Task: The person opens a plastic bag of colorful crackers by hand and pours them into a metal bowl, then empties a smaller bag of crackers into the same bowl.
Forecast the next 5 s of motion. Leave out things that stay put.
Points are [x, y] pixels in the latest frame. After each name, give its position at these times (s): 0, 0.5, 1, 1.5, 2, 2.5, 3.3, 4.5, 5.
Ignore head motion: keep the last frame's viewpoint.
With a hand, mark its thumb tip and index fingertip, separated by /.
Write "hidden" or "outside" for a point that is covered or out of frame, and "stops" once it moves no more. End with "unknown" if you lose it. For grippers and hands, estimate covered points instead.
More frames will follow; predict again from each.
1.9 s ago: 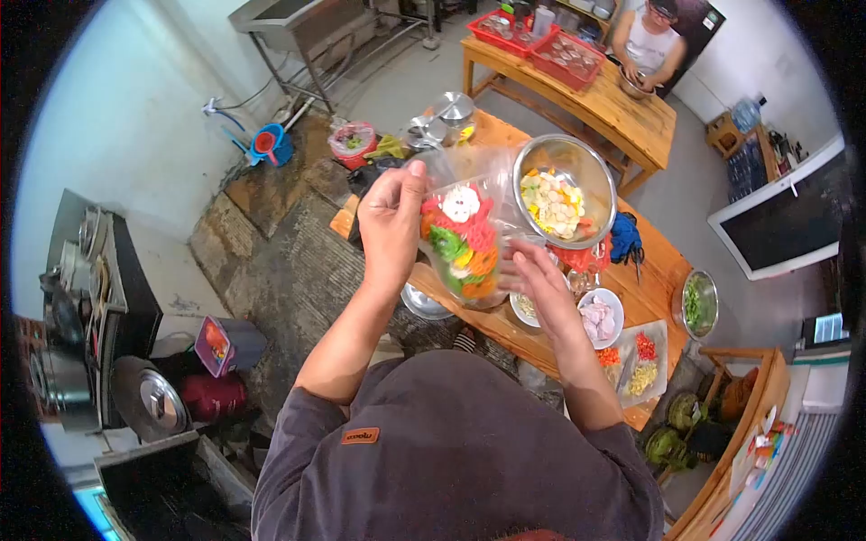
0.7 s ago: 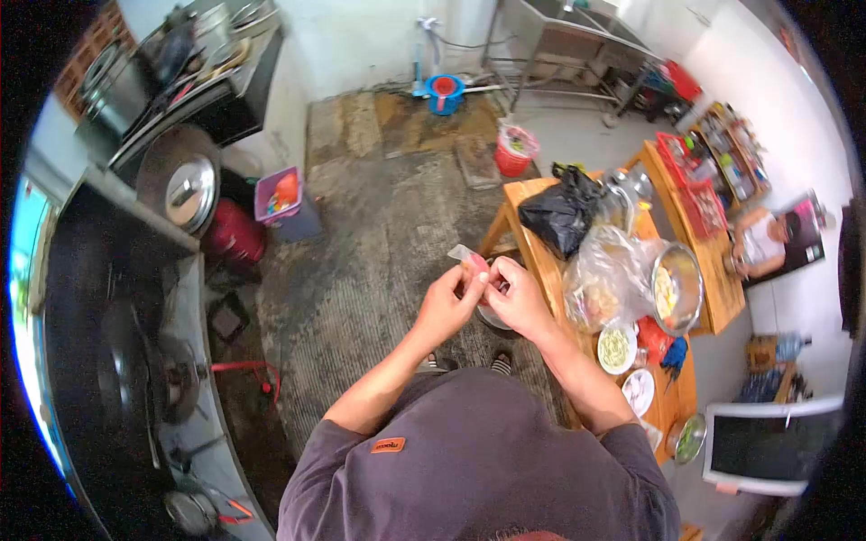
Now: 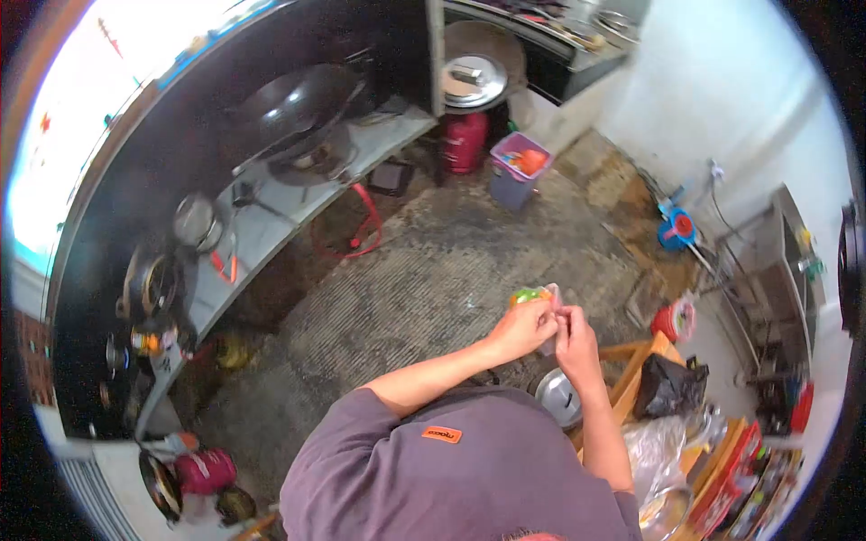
small clear zip bag of colorful crackers: [537, 299] [493, 296] [488, 287] [504, 317] [635, 295] [680, 379] [657, 491] outside outside
left hand: [554, 321]/[543, 320] [507, 305]/[506, 311] [486, 298]/[481, 297] [508, 316]/[495, 277] [615, 336]/[617, 279] [657, 399]/[672, 362] [626, 489]/[653, 470] outside outside
right hand: [555, 321]/[559, 317] [515, 311]/[517, 305] [501, 297]/[497, 274] [537, 280]/[518, 276] [678, 272]/[660, 267] [670, 387]/[682, 373] [645, 492]/[660, 486] outside outside

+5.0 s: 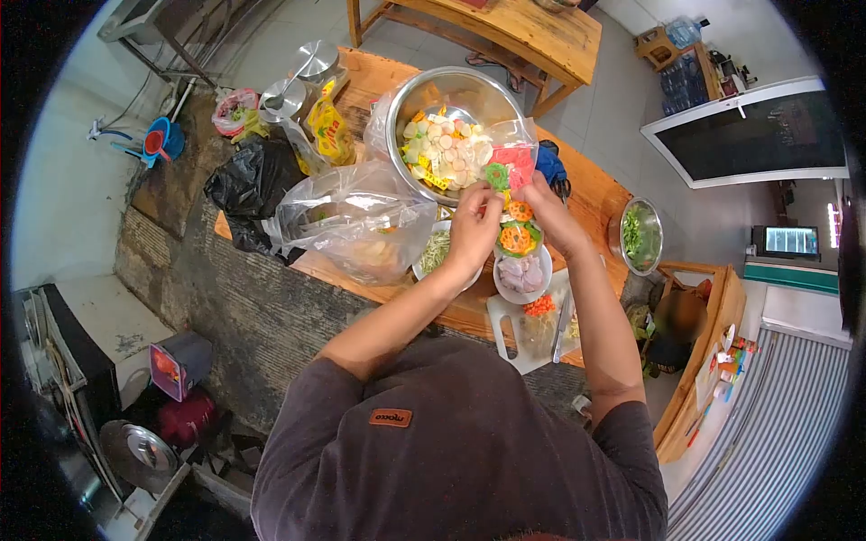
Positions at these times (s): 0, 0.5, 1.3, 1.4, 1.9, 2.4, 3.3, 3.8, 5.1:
small clear zip bag of colorful crackers: [513, 187] [501, 173] [499, 174] [500, 174] [504, 172] [511, 176] [510, 179] [516, 186] [518, 191]
left hand: [498, 194]/[498, 194] [490, 177]/[490, 175] [473, 158]/[482, 159] [476, 157]/[486, 153] [480, 160]/[491, 156] [490, 162]/[505, 167] [491, 171]/[504, 171] [498, 176]/[509, 176] [500, 184]/[511, 187]
right hand: [521, 187]/[515, 166] [510, 166]/[501, 169] [495, 156]/[497, 152] [496, 155]/[499, 153] [500, 151]/[505, 153] [508, 154]/[514, 159] [507, 164]/[519, 167] [514, 174]/[522, 176] [518, 187]/[523, 182]

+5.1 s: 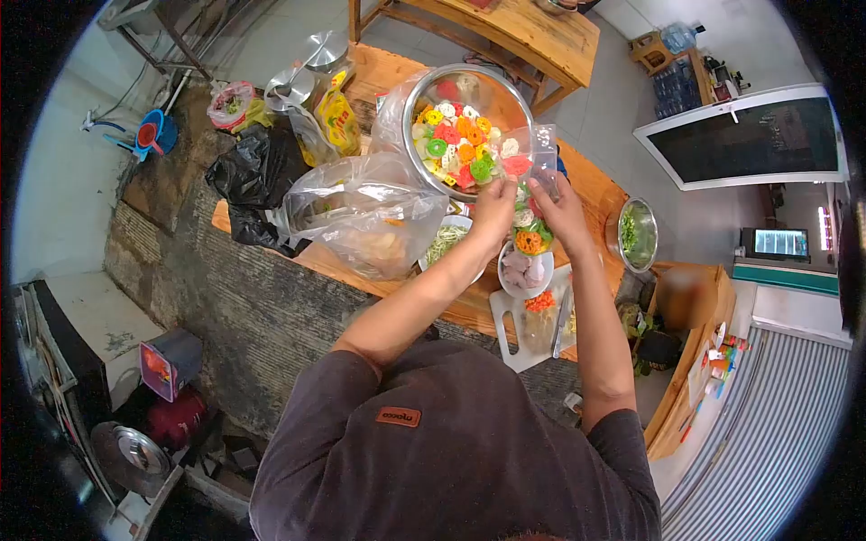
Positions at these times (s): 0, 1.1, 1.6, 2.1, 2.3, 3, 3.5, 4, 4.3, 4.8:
small clear zip bag of colorful crackers: [529, 187] [529, 194] [531, 181] [516, 153] [456, 159] [344, 216] [352, 216] [352, 223] [354, 226] [347, 240]
large clear plastic bag: [365, 212] [365, 212] [365, 212] [379, 231] [361, 228] [375, 269] stops
left hand: [512, 179]/[521, 183] [514, 176]/[520, 183] [522, 177]/[519, 159] [339, 209]/[326, 193] [350, 250]/[345, 234] [318, 192]/[316, 177] [322, 179]/[321, 169] [322, 186]/[323, 179] [321, 193]/[321, 185] [335, 194]/[339, 185]
right hand: [531, 182]/[534, 178] [533, 182]/[533, 175] [559, 186]/[544, 168] [553, 161]/[541, 135] [482, 164]/[470, 140] [375, 205]/[361, 177] [399, 173]/[395, 161] [401, 177]/[396, 166] [401, 168]/[397, 158] [375, 193]/[377, 178]

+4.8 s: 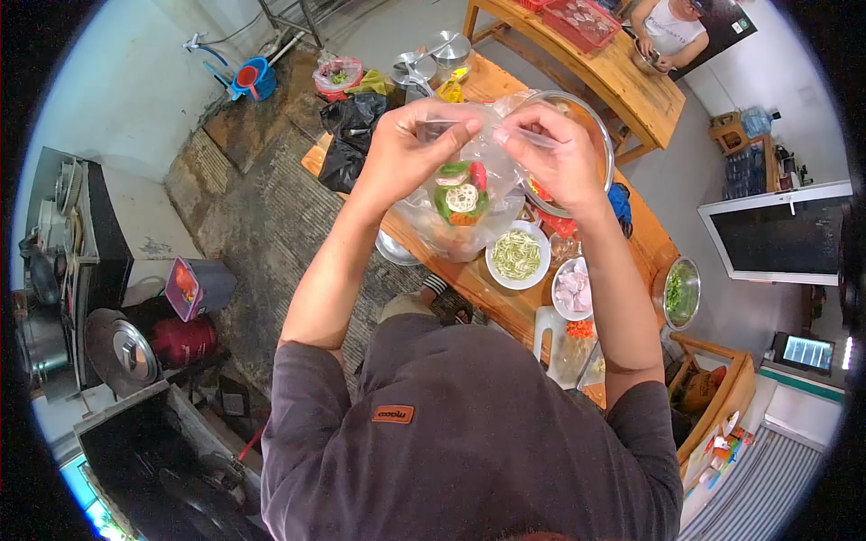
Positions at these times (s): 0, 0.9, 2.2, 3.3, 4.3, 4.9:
small clear zip bag of colorful crackers: [467, 169] [452, 158] [461, 211] [462, 222] [465, 211] [449, 208]
large clear plastic bag: [455, 238] [420, 198] [436, 192] [439, 189] [454, 193] [457, 201]
left hand: [473, 128]/[475, 125] [440, 244]/[451, 231] [438, 240]/[441, 226] [439, 234]/[440, 225] [439, 240]/[443, 227] [442, 241]/[446, 230]
right hand: [501, 140]/[504, 131] [482, 150]/[484, 143] [454, 182]/[454, 161] [444, 210]/[446, 192] [495, 205]/[464, 201] [504, 207]/[463, 193]

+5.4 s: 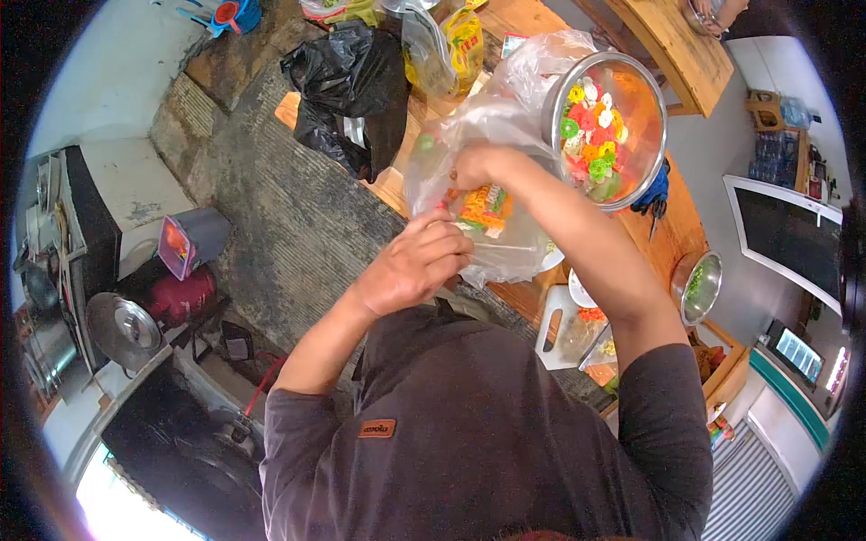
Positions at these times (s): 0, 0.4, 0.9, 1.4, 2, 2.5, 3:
large clear plastic bag: [476, 192] [468, 188] [467, 179] [473, 188] [469, 198] [457, 192] [461, 189]
left hand: [451, 269]/[466, 261] [441, 265]/[457, 253] [442, 229]/[452, 216] [448, 242]/[460, 228] [442, 259]/[455, 249] [419, 254]/[428, 243] [428, 252]/[438, 240]
right hand: [450, 195]/[452, 175] [450, 185]/[455, 167] [443, 137]/[436, 148] [456, 147]/[445, 156] [446, 190]/[439, 181] [436, 195]/[437, 179] [439, 191]/[440, 175]

